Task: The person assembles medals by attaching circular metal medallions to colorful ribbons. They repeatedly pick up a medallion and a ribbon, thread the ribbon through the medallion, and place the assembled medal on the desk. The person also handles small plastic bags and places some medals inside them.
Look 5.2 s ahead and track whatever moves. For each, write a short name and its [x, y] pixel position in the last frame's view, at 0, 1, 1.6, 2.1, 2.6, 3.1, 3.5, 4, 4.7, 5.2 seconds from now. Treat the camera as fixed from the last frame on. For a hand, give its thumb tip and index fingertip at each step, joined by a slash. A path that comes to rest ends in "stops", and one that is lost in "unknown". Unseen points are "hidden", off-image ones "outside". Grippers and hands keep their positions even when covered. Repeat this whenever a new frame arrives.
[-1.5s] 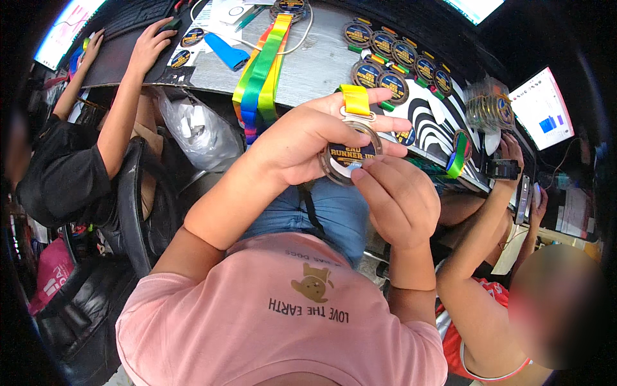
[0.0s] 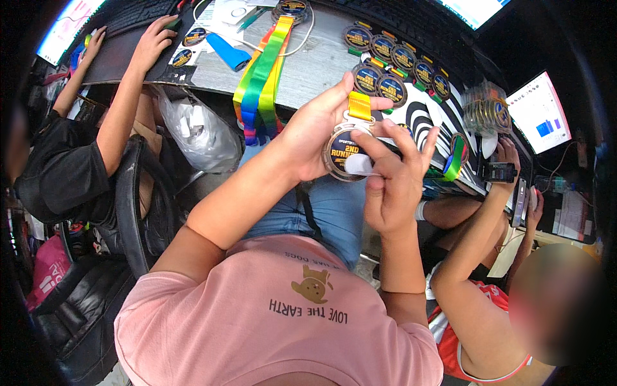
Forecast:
bronze medal with rainbow ribbon: [349, 152] [337, 151] [315, 177] [302, 193] [324, 183] [342, 156] [311, 163] [324, 207] [350, 188] [352, 166]
white round sticker backing paper: [359, 164] [350, 159] [315, 151] [177, 114] hidden hidden hidden hidden hidden hidden
left hand: [343, 75]/[393, 104] [354, 169]/[338, 149] [308, 163]/[307, 165] [181, 112]/[172, 118] [314, 181]/[314, 158] [335, 165]/[318, 124] [298, 153]/[296, 93] [291, 214]/[302, 209] [331, 186]/[336, 195] [324, 161]/[341, 174]
right hand: [366, 169]/[363, 145] [363, 157]/[366, 159] [308, 177]/[317, 169] [308, 184]/[311, 174] [329, 169]/[339, 144] [348, 161]/[341, 146] [343, 178]/[344, 183] [373, 211]/[375, 203] [395, 189]/[390, 169] [412, 176]/[426, 161]

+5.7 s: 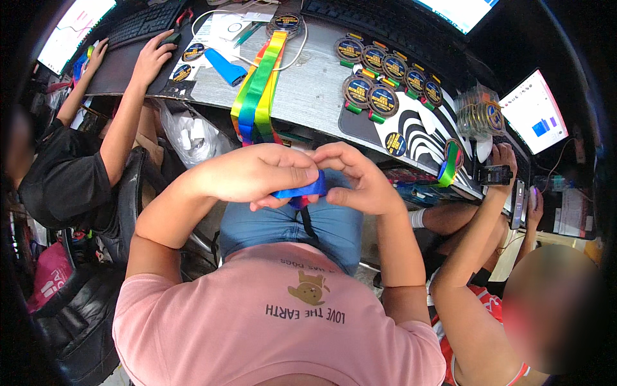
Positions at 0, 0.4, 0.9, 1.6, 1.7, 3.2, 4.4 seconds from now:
bronze medal with rainbow ribbon: [305, 188] [312, 172] [299, 158] [300, 158] [300, 159] [344, 131] [341, 202]
left hand: [317, 173]/[310, 199] [304, 159]/[299, 189] [284, 142]/[286, 175] [282, 138]/[289, 174] [282, 139]/[290, 175] [349, 145]/[363, 103] [288, 200]/[343, 177]
right hand: [328, 206]/[318, 153] [335, 194]/[351, 168] [373, 157]/[369, 151] [363, 173]/[360, 167] [363, 172]/[361, 165] [326, 172]/[331, 157] [339, 178]/[335, 164]

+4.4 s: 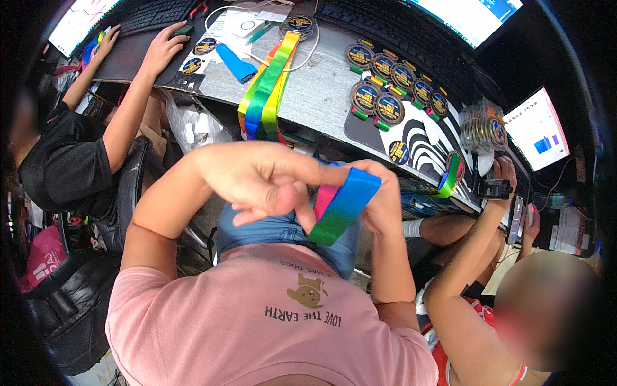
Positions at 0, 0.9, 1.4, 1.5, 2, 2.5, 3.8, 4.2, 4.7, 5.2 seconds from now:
bronze medal with rainbow ribbon: [342, 206] [328, 203] [338, 191] [339, 186] [344, 161] [417, 139] [409, 120] stops
bronze medal with rainbow ribbon: [453, 170] [453, 170] [453, 170] [453, 170] [453, 170] [453, 170] [453, 170] [453, 170] [461, 169] [489, 228]
left hand: [293, 199]/[346, 180] [316, 218]/[345, 162] [324, 205]/[348, 173] [328, 197]/[351, 163] [335, 170]/[352, 137] [363, 174]/[381, 149] [386, 179]/[387, 146] [389, 193]/[403, 165] [387, 192]/[406, 164] [399, 226]/[415, 190]
right hand: [341, 182]/[338, 168] [375, 171]/[373, 166] [375, 164]/[380, 154] [378, 160]/[382, 142] [358, 160]/[373, 133] [424, 138]/[435, 132] [413, 117]/[420, 113] [474, 141]/[476, 138] [450, 173]/[464, 175] [481, 227]/[487, 223]

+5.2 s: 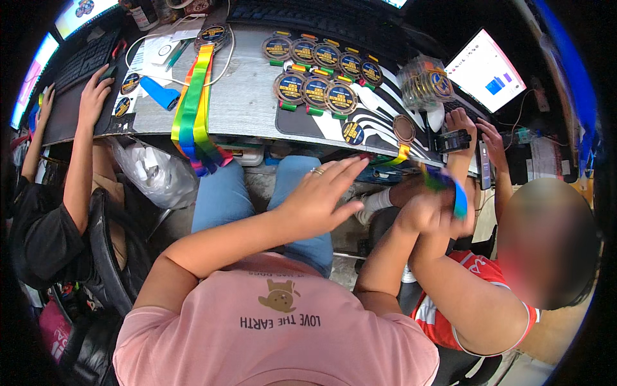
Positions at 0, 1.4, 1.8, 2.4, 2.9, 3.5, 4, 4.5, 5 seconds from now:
bronze medal with rainbow ribbon: [445, 188] [256, 183] [246, 184] [247, 185] [245, 184] [243, 170] [248, 170] [245, 213] [255, 175]
round dark blue runner-up sticker: [353, 133] [292, 180] [283, 182] [285, 182] [283, 181] [280, 163] [320, 148] [327, 160] [299, 163]
left hand: [357, 206]/[364, 166] [284, 181]/[276, 159] [271, 183]/[264, 162] [272, 183]/[266, 161] [270, 183]/[264, 159] [268, 166]/[258, 144] [243, 121]/[290, 129] [259, 206]/[255, 211] [268, 168]/[269, 140]
right hand: [444, 184]/[450, 178] [299, 168]/[310, 121] [311, 141]/[348, 96] [352, 137]/[391, 110] [320, 148]/[337, 115] [371, 140]/[370, 136] [330, 154]/[335, 145] [338, 154]/[345, 138] [309, 155]/[308, 142]

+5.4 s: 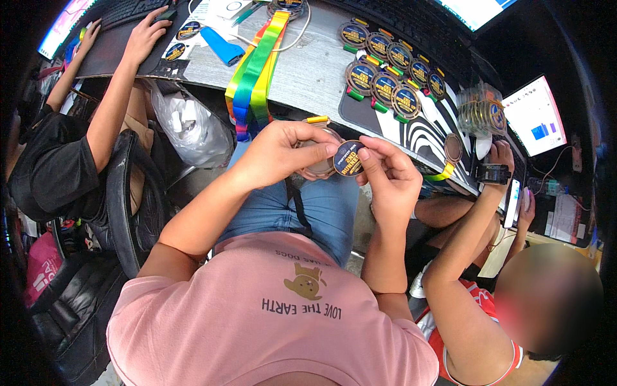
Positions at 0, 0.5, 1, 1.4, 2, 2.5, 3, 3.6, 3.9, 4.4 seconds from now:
bronze medal with rainbow ribbon: [317, 158] [321, 144] [321, 144] [320, 144] [319, 145] [317, 161] [319, 169] [323, 150] [330, 163] [329, 162]
round dark blue runner-up sticker: [350, 158] [348, 157] [348, 158] [347, 157] [346, 158] [341, 164] [336, 162] [350, 137] [357, 142] [333, 171]
left hand: [331, 151]/[338, 148] [333, 154]/[337, 150] [333, 154]/[335, 149] [332, 153]/[334, 149] [332, 156]/[331, 153] [329, 163]/[331, 161] [328, 154]/[342, 159] [337, 141]/[339, 140] [340, 135]/[347, 138] [286, 98]/[354, 106]
right hand: [362, 152]/[363, 138] [359, 153]/[362, 141] [359, 154]/[361, 142] [356, 153]/[359, 141] [354, 154]/[357, 141] [351, 157]/[352, 149] [348, 158]/[350, 150] [359, 147]/[367, 140] [365, 161]/[369, 149] [345, 184]/[345, 177]

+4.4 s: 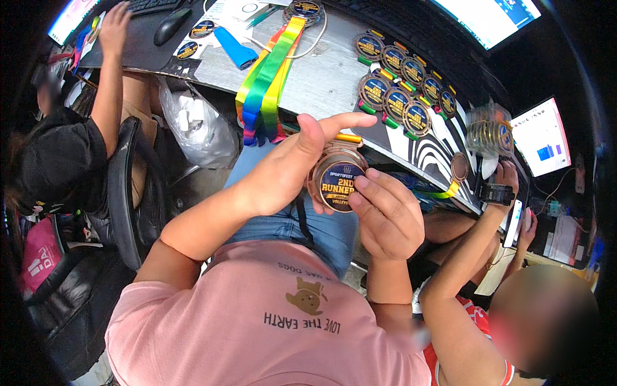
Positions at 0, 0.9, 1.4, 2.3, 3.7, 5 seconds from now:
bronze medal with rainbow ribbon: [339, 179] [334, 178] [334, 173] [329, 179] [292, 206] [301, 154]
round dark blue runner-up sticker: [341, 186] [335, 182] [335, 176] [330, 180] [293, 207] [300, 154]
white round sticker backing paper: hidden hidden hidden [413, 163] [347, 100] hidden
left hand: [301, 112]/[367, 121] [299, 121]/[360, 121] [348, 153]/[361, 115] [344, 183]/[363, 122] [296, 213]/[311, 182] [268, 95]/[323, 109]
right hand: [353, 200]/[353, 194] [348, 195]/[348, 190] [350, 191]/[346, 177] [416, 173]/[426, 167] [361, 123]/[365, 112] [319, 155]/[310, 142]

